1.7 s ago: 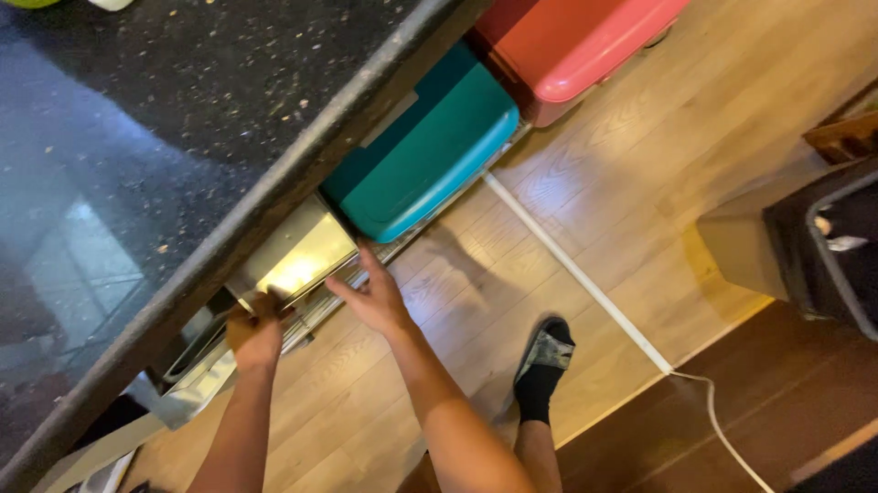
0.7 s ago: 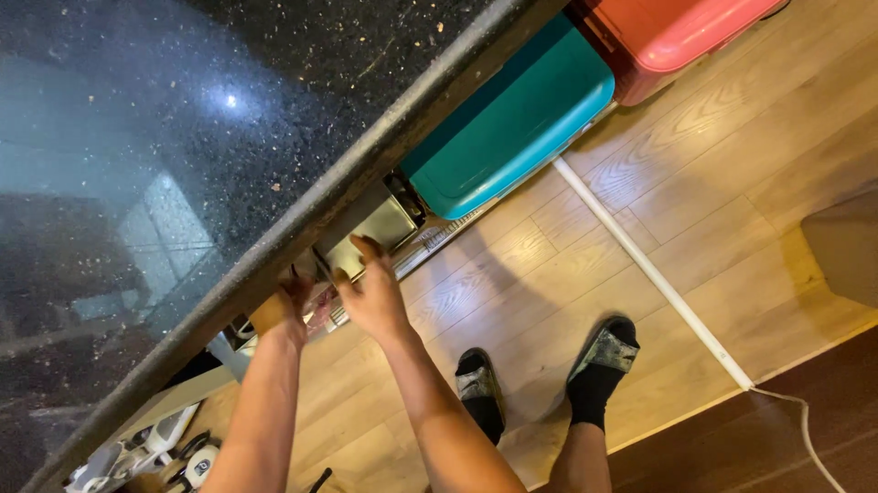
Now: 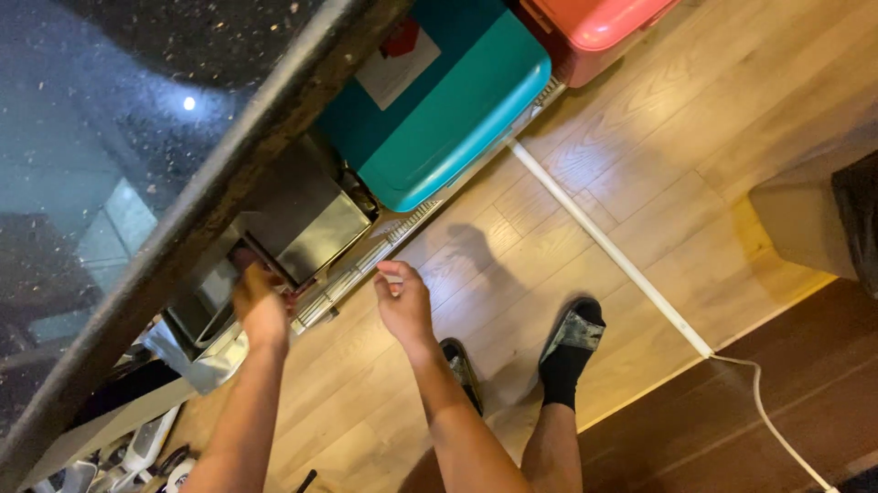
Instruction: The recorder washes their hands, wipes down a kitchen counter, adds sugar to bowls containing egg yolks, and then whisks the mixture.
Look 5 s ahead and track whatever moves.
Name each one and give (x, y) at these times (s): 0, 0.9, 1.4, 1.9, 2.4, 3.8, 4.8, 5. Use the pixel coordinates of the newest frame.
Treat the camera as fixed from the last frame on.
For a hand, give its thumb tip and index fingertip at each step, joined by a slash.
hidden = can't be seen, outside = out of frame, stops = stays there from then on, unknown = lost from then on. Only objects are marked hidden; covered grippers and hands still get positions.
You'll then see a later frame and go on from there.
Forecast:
teal plastic box lid: (439, 99) (439, 99) (447, 93) (489, 58) outside outside hidden hidden
plastic bag of sugar: hidden hidden hidden hidden (465, 88) outside hidden hidden
left hand: (243, 255)/(274, 278) (221, 271)/(157, 277) (390, 203)/(366, 197) (391, 160)/(378, 165) (582, 14)/(548, 28) outside unknown
right hand: (376, 276)/(380, 265) (520, 247)/(519, 241) (493, 195)/(503, 172) (506, 157)/(544, 82) (562, 132)/(583, 110) (867, 176)/(745, 197) unknown

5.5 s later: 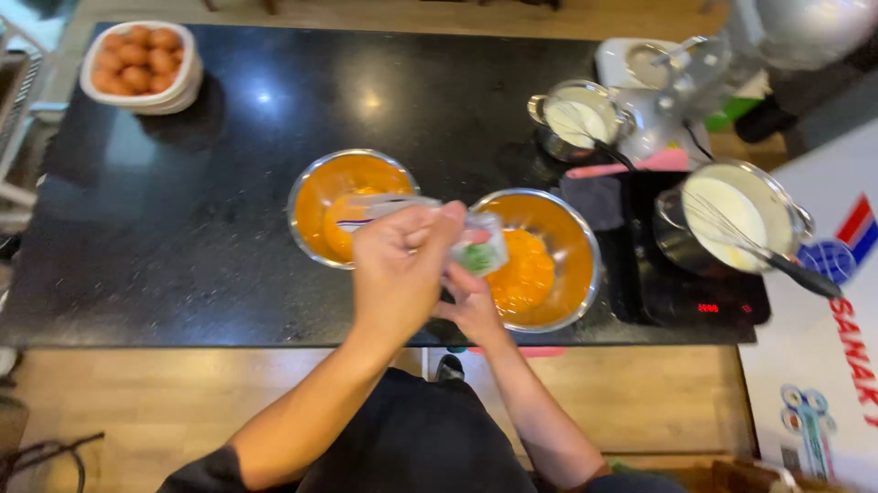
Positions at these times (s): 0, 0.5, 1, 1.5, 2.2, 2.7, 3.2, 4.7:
plastic bag of sugar: (453, 236) (456, 191) (437, 195) (430, 187) (430, 191) (434, 193) stops
left hand: (447, 207)/(459, 226) (325, 155)/(333, 166) (276, 214)/(277, 213) (279, 231)/(278, 229) (289, 242)/(289, 241) (293, 247)/(291, 245) (301, 254)/(297, 251) (306, 266)/(306, 262)
right hand: (431, 304)/(440, 248) (443, 224)/(465, 193) (425, 226)/(447, 196) (418, 220)/(441, 192) (421, 222)/(446, 196) stops

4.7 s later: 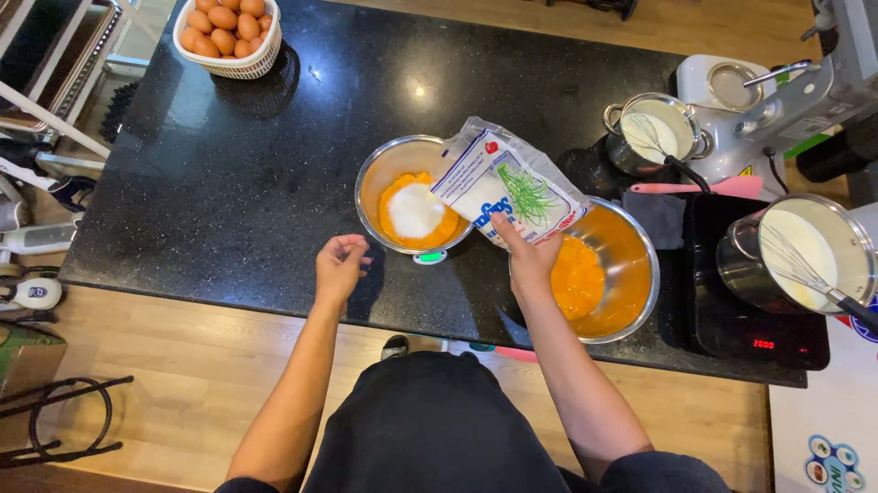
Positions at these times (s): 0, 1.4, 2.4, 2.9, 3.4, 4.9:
plastic bag of sugar: (510, 183) (527, 171) (670, 273) (573, 203) (551, 191) (546, 175)
smaller steel bowl of egg yolks: (414, 194) (433, 179) (528, 89) stops
larger steel bowl of egg yolks: (586, 270) (586, 270) (542, 236) (426, 180) (415, 183) (415, 183)
left hand: (362, 244)/(362, 240) (410, 214)/(401, 211) (476, 250)/(476, 240) (385, 222)/(379, 216) (397, 263)/(398, 261) (325, 219)/(326, 216)
right hand: (496, 218)/(525, 194) (525, 200)/(523, 188) (653, 299)/(660, 282) (563, 236)/(577, 210) (542, 224)/(559, 199) (535, 207)/(553, 182)

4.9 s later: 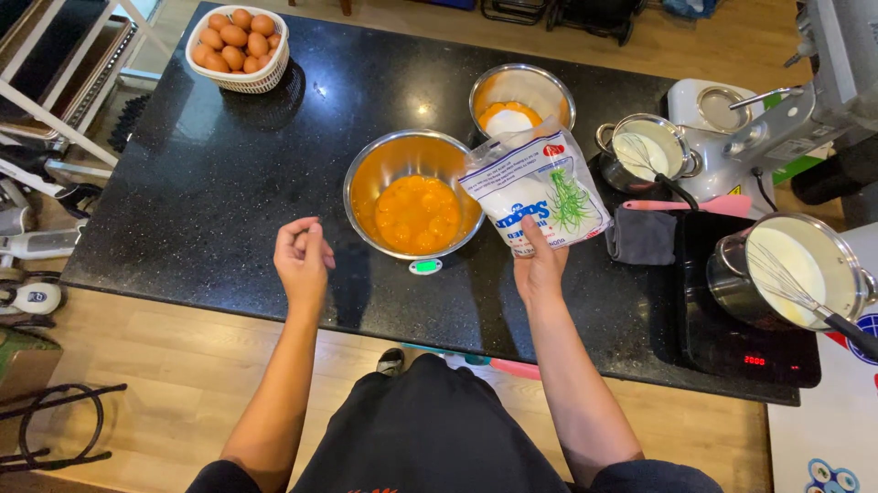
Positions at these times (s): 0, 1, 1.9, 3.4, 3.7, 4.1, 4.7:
plastic bag of sugar: (536, 190) (499, 193) (506, 188) (496, 187) (500, 185) (509, 177) (493, 185)
left hand: (322, 228)/(324, 226) (308, 241)/(329, 240) (328, 253)/(349, 256) (337, 250)/(354, 254) stops
right hand: (526, 221)/(544, 198) (487, 220)/(519, 197) (490, 219)/(517, 200) (484, 212)/(513, 190) (488, 211)/(516, 188) (497, 206)/(525, 184) (482, 210)/(511, 185)

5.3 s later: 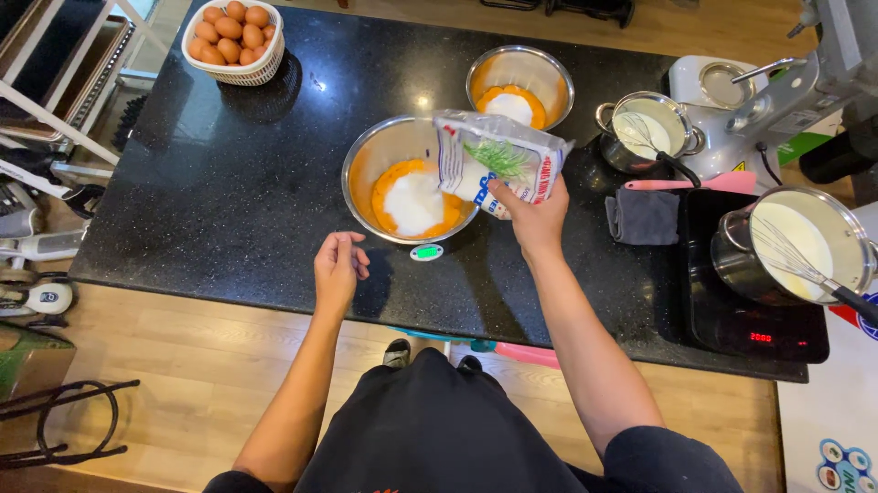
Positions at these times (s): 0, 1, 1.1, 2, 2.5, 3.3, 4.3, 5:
plastic bag of sugar: (499, 162) (497, 162) (499, 159) (512, 149) (503, 156) (493, 157) (507, 159) (504, 172)
right hand: (493, 183)/(518, 159) (491, 185)/(514, 165) (486, 186)/(510, 165) (503, 176)/(523, 158) (498, 179)/(519, 159) (489, 181)/(508, 155) (500, 185)/(522, 165) (499, 195)/(519, 187)

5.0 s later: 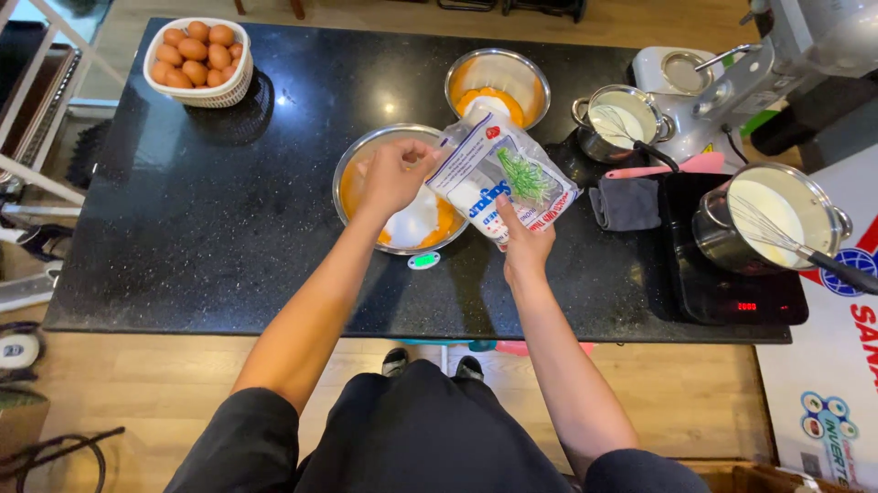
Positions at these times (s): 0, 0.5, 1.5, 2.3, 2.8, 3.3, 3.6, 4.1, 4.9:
plastic bag of sugar: (502, 177) (495, 186) (468, 202) (473, 206) (579, 365) (544, 411) (530, 449) (458, 330) (440, 307)
left hand: (439, 157)/(429, 158) (368, 143)/(364, 147) (436, 152)/(421, 144) (505, 184)/(490, 183) (553, 359)/(545, 344) (554, 463)/(555, 448) (497, 464)/(501, 447) (397, 334)/(396, 331) (472, 320)/(469, 315)
right hand: (500, 200)/(517, 190) (491, 201)/(511, 192) (477, 209)/(460, 200) (498, 209)/(460, 205) unknown

